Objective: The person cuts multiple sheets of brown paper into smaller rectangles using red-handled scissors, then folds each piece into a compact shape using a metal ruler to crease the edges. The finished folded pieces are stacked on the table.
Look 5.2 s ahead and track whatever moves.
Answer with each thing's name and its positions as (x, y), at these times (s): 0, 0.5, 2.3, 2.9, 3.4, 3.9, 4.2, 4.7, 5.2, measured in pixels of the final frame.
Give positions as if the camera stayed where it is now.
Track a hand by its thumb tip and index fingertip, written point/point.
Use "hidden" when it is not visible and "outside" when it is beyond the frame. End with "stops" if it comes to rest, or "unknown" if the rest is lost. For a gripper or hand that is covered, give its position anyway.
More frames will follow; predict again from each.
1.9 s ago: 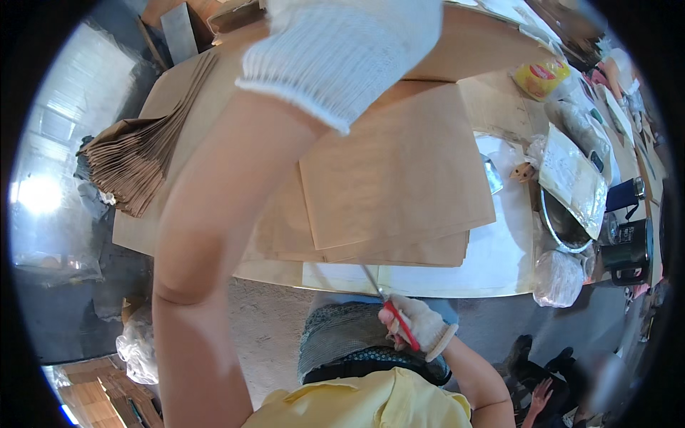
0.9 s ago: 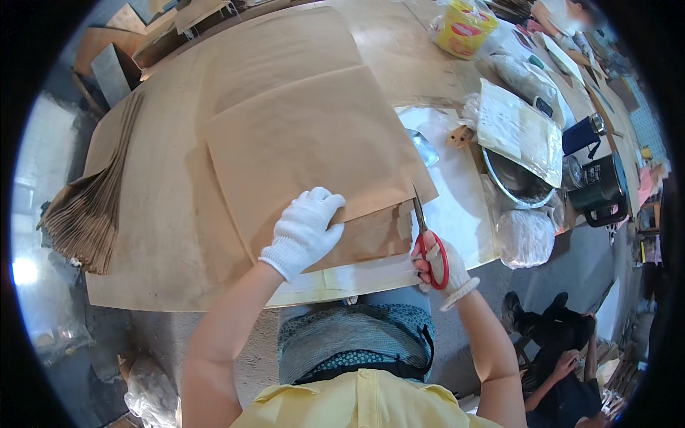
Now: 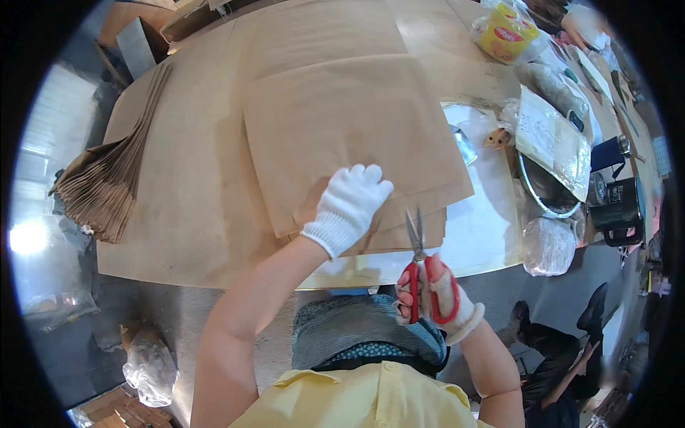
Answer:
red-handled scissors: (422, 265) (449, 267) (509, 224) stops
pointed metal ruler plate: (463, 147) (463, 147) (463, 147) (463, 147) (463, 147) (463, 147) (463, 147) (463, 147) (363, 117)
stack of flat brown paper sheets: (321, 34) (321, 34) (321, 34) (330, 98) (338, 69) (333, 74) (342, 74) (347, 159) (339, 165)
left hand: (369, 196)/(381, 190) (388, 217)/(386, 203) (317, 234)/(307, 184) (278, 248)/(245, 215) (294, 179)/(263, 136) (248, 117)/(266, 130) (270, 127)/(264, 145) (274, 270)/(263, 271) (259, 251)/(254, 227)
right hand: (436, 250)/(399, 285) (453, 251)/(435, 282) (492, 239)/(516, 228) (399, 253)/(441, 194) (407, 166)/(431, 106) (420, 112)/(435, 123) (423, 121)/(432, 132) (449, 273)/(463, 268) (377, 175)/(384, 141)

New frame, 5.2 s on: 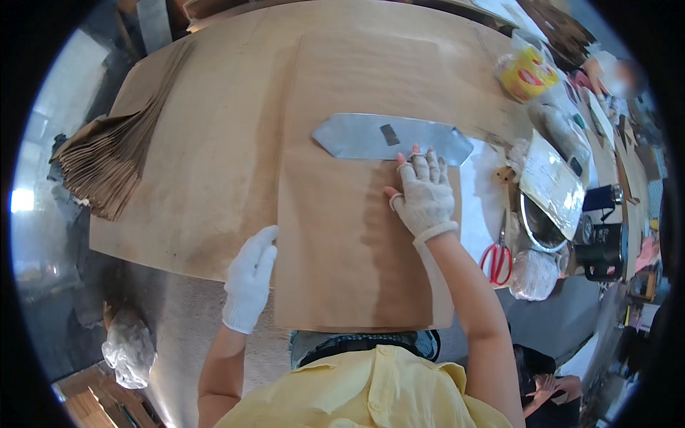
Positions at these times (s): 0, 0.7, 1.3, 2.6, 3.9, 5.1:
brown paper bag blank: (366, 182) (372, 172) (367, 176) (362, 182) (385, 181) (369, 196)
left hand: (277, 252)/(274, 228) (303, 226)/(287, 246) (296, 227)/(280, 249) (334, 240)/(331, 215) (365, 310)/(370, 298) (399, 215)/(376, 216)
right hand: (395, 193)/(407, 163) (498, 237)/(490, 220) (460, 228)/(463, 221) (339, 231)/(337, 204) (415, 253)/(420, 240) (418, 282)/(428, 251)

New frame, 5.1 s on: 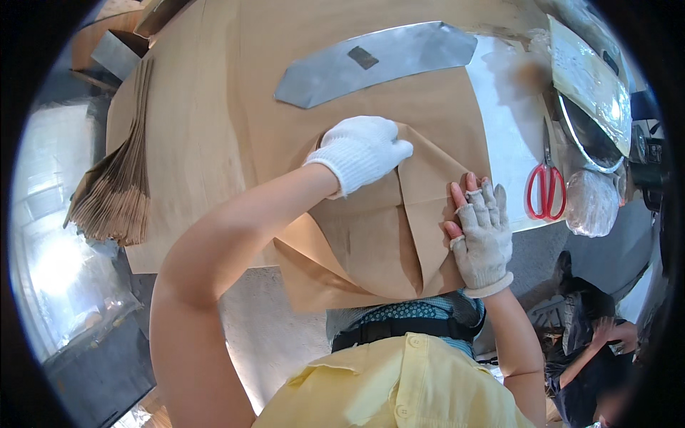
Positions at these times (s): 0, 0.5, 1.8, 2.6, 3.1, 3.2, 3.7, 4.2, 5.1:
pointed metal ruler plate: (372, 61) (372, 61) (372, 61) (400, 71) (380, 205) (378, 206) (370, 211) (367, 210) (455, 194)
brown paper bag blank: (364, 134) (355, 129) (357, 123) (344, 105) (343, 130) (343, 130) (355, 145) (356, 153) (359, 135)
left hand: (405, 147)/(380, 154) (393, 150)/(377, 146) (363, 208)/(334, 157) (342, 228)/(317, 188) (310, 243)/(306, 228) (309, 242)/(303, 230) (337, 261)/(338, 250) (348, 252)/(341, 241) (341, 207)/(346, 184)
right hand: (451, 224)/(455, 184) (425, 218)/(429, 167) (422, 215)/(419, 167) (503, 83)/(506, 70) (491, 179)/(490, 165) (488, 181)/(487, 163) (471, 170)/(461, 147) (472, 236)/(463, 203) (457, 214)/(445, 152)

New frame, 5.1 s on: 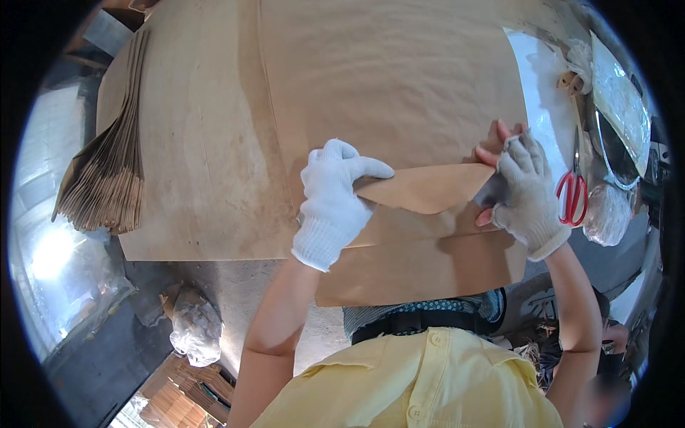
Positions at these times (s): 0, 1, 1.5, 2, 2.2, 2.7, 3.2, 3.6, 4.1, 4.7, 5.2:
pointed metal ruler plate: (490, 190) (511, 187) (409, 174) (446, 35) (461, 43) (448, 33) stops
brown paper bag blank: (396, 118) (393, 97) (378, 63) (201, 118) (208, 128) (207, 136) stops
brown paper bag blank: hidden hidden hidden (329, 128) (329, 128) (366, 121) (378, 101) (383, 93) (371, 85) (386, 80) (454, 138)
left hand: (372, 195)/(381, 171) (378, 191)/(373, 162) (305, 196)/(323, 199) (150, 216)/(163, 221) (164, 220)/(159, 228) (301, 243)/(310, 226) (315, 197)/(303, 215) (335, 161)/(323, 159) (380, 159)/(356, 142) (384, 184)/(411, 151) (425, 289)/(414, 286)
right hand: (488, 210)/(485, 147) (439, 190)/(423, 157) (499, 187)/(508, 139) (548, 135)/(552, 91) (523, 233)/(523, 196) (528, 268)/(527, 259) (576, 157)/(571, 149) (532, 141)/(530, 128) (399, 162)/(392, 127) (499, 164)/(506, 152) (492, 221)/(491, 205)

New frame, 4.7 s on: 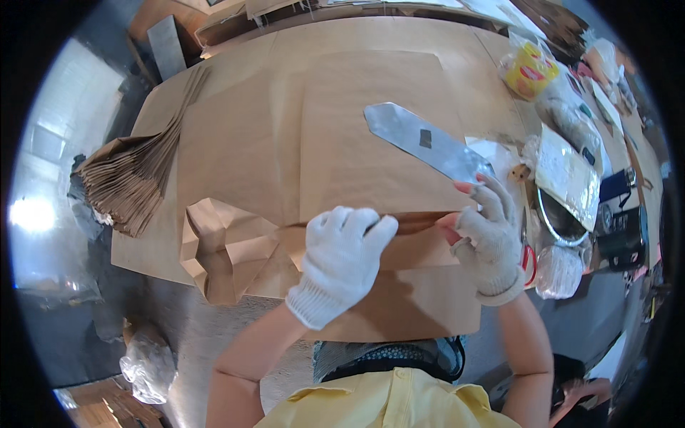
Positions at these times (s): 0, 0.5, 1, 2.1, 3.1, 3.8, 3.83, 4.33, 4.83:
pointed metal ruler plate: (427, 142) (427, 142) (427, 142) (427, 142) (427, 142) (427, 142) (427, 142) (427, 142) (419, 266)
brown paper bag blank: (380, 171) (415, 203) (423, 205) (390, 203) (361, 205) (371, 200) (373, 200) (379, 184) (359, 202)
left hand: (368, 242)/(389, 218) (391, 335)/(383, 332) (437, 277)/(438, 262) (403, 217)/(390, 205) (310, 238)/(324, 218) (361, 257)/(340, 220) (365, 256)/(345, 218) (377, 264)/(363, 220) (330, 297)/(323, 262)
right hand: (448, 231)/(451, 221) (441, 265)/(438, 250) (480, 278)/(476, 259) (425, 283)/(439, 239) (330, 274)/(338, 251) (389, 343)/(375, 335) (389, 344)/(375, 336) (475, 179)/(484, 167) (503, 252)/(503, 238)

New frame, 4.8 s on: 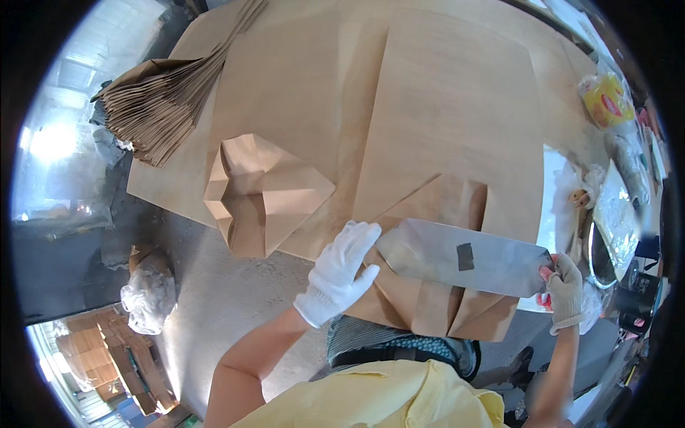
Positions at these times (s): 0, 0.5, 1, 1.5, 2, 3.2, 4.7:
pointed metal ruler plate: (463, 258) (437, 258) (432, 258) (449, 240) (353, 241) (432, 247) (496, 167)
brown paper bag blank: (444, 177) (444, 177) (464, 194) (463, 192) (455, 183) (446, 144) (277, 128)
left hand: (371, 270)/(375, 232) (362, 265)/(363, 255) (391, 291)/(394, 283) (408, 248)/(417, 195) (409, 256)/(429, 247) (330, 240)/(350, 235) (370, 227)/(348, 237)
right hand: (544, 270)/(548, 257) (518, 267)/(523, 248) (503, 299)/(508, 267) (494, 282)/(505, 230) (489, 286)/(493, 250) (495, 282)/(516, 246) (571, 256)/(569, 250)

